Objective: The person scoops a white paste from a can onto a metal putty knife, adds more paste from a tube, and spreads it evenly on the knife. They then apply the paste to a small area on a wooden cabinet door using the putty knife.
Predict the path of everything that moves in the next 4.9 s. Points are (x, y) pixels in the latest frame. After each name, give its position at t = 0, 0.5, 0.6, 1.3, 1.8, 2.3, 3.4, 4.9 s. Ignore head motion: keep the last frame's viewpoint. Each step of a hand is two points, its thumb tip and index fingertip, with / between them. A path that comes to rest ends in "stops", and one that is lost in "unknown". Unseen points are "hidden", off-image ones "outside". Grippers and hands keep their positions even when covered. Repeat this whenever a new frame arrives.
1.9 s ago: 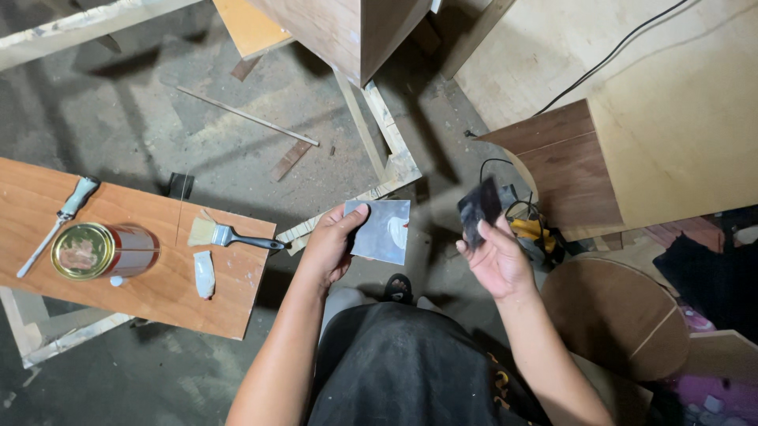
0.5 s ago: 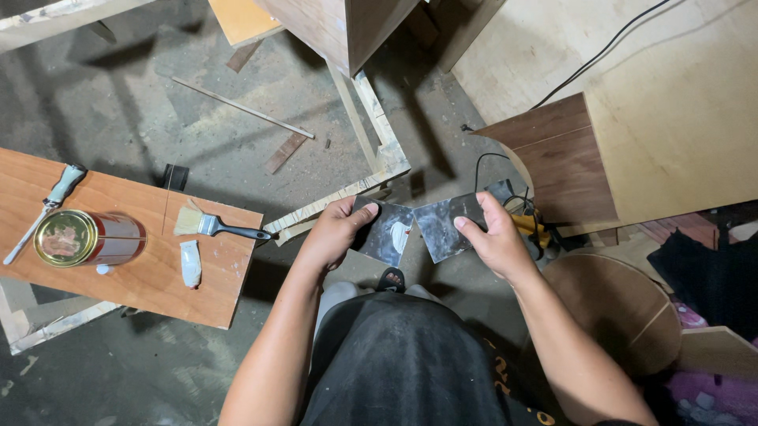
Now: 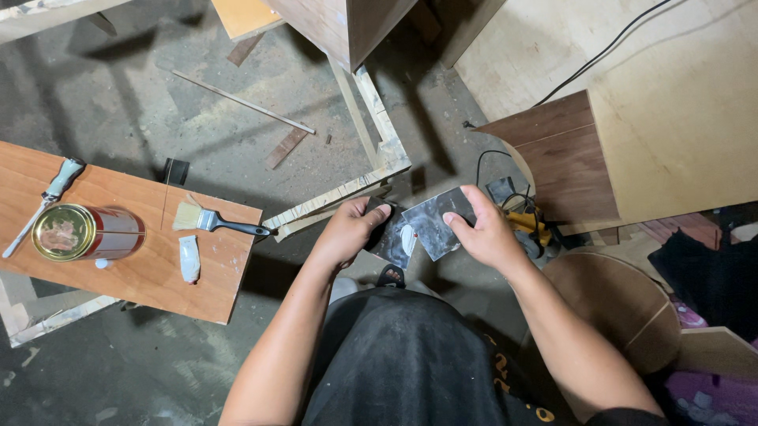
flat metal putty knife: (388, 233) (385, 233) (384, 231) (388, 206) (416, 217) (402, 210) (401, 237) (394, 243)
flat metal putty knife: (441, 222) (427, 222) (426, 223) (454, 214) (456, 225) (469, 201) (470, 217) (448, 250)
left hand: (383, 211)/(385, 218) (384, 207)/(387, 215) (381, 204)/(384, 212) (378, 193)/(379, 190) (410, 200)/(412, 193) (392, 192)/(395, 183) (407, 214)/(409, 213) (398, 220)/(399, 219)
right hand: (447, 215)/(451, 195) (429, 220)/(421, 201) (428, 221)/(420, 204) (460, 226)/(451, 208) (456, 238)/(442, 229) (476, 212)/(473, 195) (479, 217)/(472, 198) (460, 265)/(422, 264)

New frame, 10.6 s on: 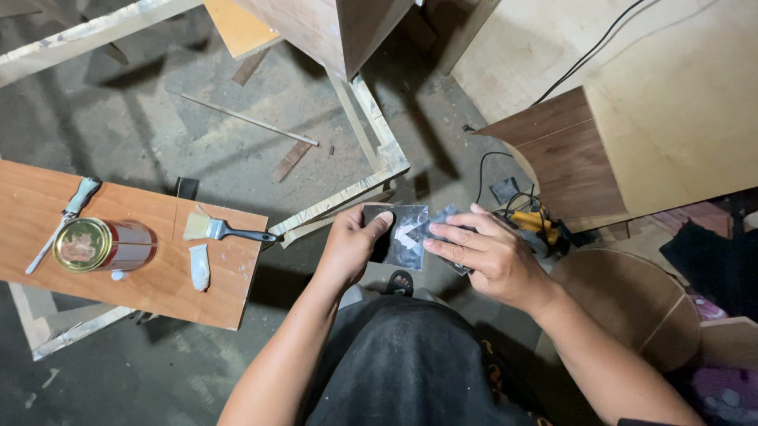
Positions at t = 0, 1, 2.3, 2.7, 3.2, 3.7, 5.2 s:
flat metal putty knife: (394, 235) (402, 245) (391, 209) (415, 221) (412, 220) (419, 236) (408, 240)
flat metal putty knife: (451, 237) (448, 223) (468, 212) (456, 241) (466, 205) (480, 228) (465, 236)
left hand: (394, 215)/(396, 212) (393, 211)/(398, 235) (381, 186)/(385, 194) (403, 200)/(409, 200) (401, 196)/(408, 193) (415, 210)/(420, 207) (402, 217)/(406, 221)
right hand: (469, 245)/(425, 246) (459, 220)/(453, 222) (480, 217)/(458, 202) (452, 255)/(434, 247) (472, 214)/(459, 199) (480, 231)/(480, 210) (467, 233)/(463, 223)

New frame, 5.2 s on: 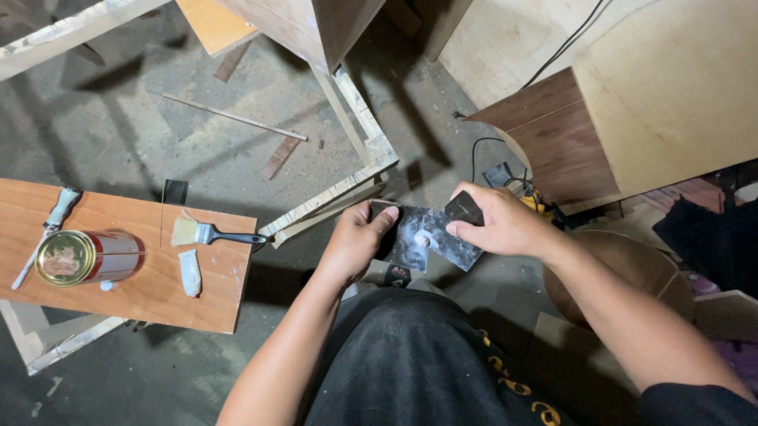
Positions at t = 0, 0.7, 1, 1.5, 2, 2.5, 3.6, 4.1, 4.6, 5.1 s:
right hand: (458, 226)/(454, 216) (457, 245)/(422, 237) (457, 243)/(420, 238) (454, 245)/(424, 241) (452, 250)/(428, 242) (450, 250)/(428, 245) (449, 255)/(426, 256) (453, 252)/(435, 245) (452, 245)/(432, 244) (447, 251)/(427, 247)

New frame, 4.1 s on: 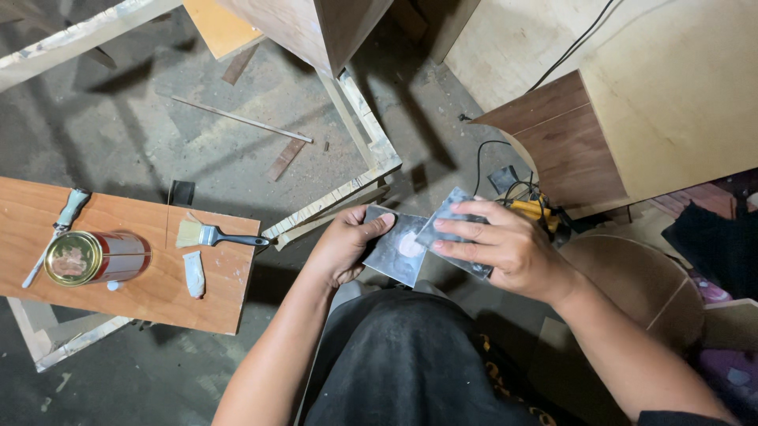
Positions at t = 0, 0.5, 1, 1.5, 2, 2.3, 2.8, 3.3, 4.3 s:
flat metal putty knife: (457, 233) (450, 232) (447, 233) (444, 234) (451, 229) (438, 231) (441, 230) (454, 222) (445, 214)
right hand: (454, 256)/(435, 249) (452, 249)/(433, 248) (447, 255)/(426, 251) (445, 250)/(428, 249) (447, 251)/(429, 246) (440, 247)/(420, 246) (451, 241)/(423, 247) (477, 233)/(431, 230) (451, 213)/(447, 210)

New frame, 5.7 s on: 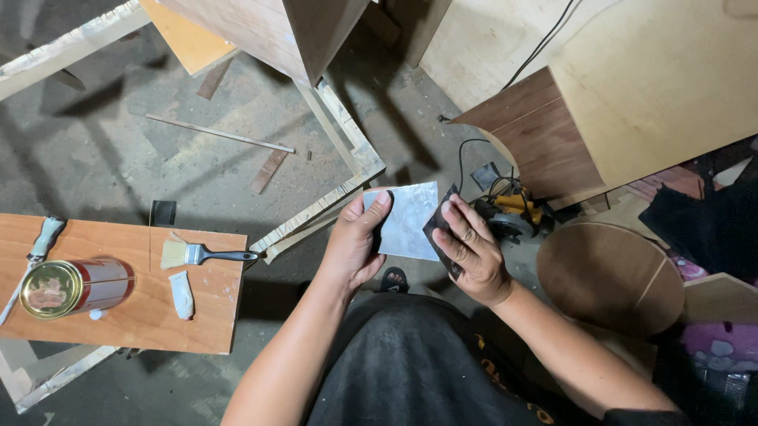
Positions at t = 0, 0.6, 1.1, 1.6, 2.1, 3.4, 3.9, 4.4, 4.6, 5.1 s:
flat metal putty knife: (403, 220) (401, 227) (403, 228) (403, 236) (396, 233) (393, 235) (395, 243) (388, 236) (388, 236) (382, 228)
flat metal putty knife: (449, 231) (486, 198) (489, 202) (468, 213) (455, 223) (450, 230) (453, 225) (448, 224) (448, 218) (442, 209)
left hand: (388, 193)/(396, 193) (386, 195)/(396, 193) (392, 199)/(399, 196) (396, 212)/(400, 213) (389, 208)/(395, 211) (389, 208)/(393, 211) (392, 216)/(395, 223) (383, 209)/(385, 214) (385, 209)/(386, 212) (378, 200)/(379, 204)
right hand: (445, 241)/(428, 233) (485, 201)/(483, 180) (484, 200)/(497, 188) (475, 213)/(481, 202) (451, 224)/(456, 221) (455, 244)/(424, 240) (460, 243)/(437, 239) (453, 242)/(426, 239) (453, 240)/(428, 231) (443, 229)/(423, 224)

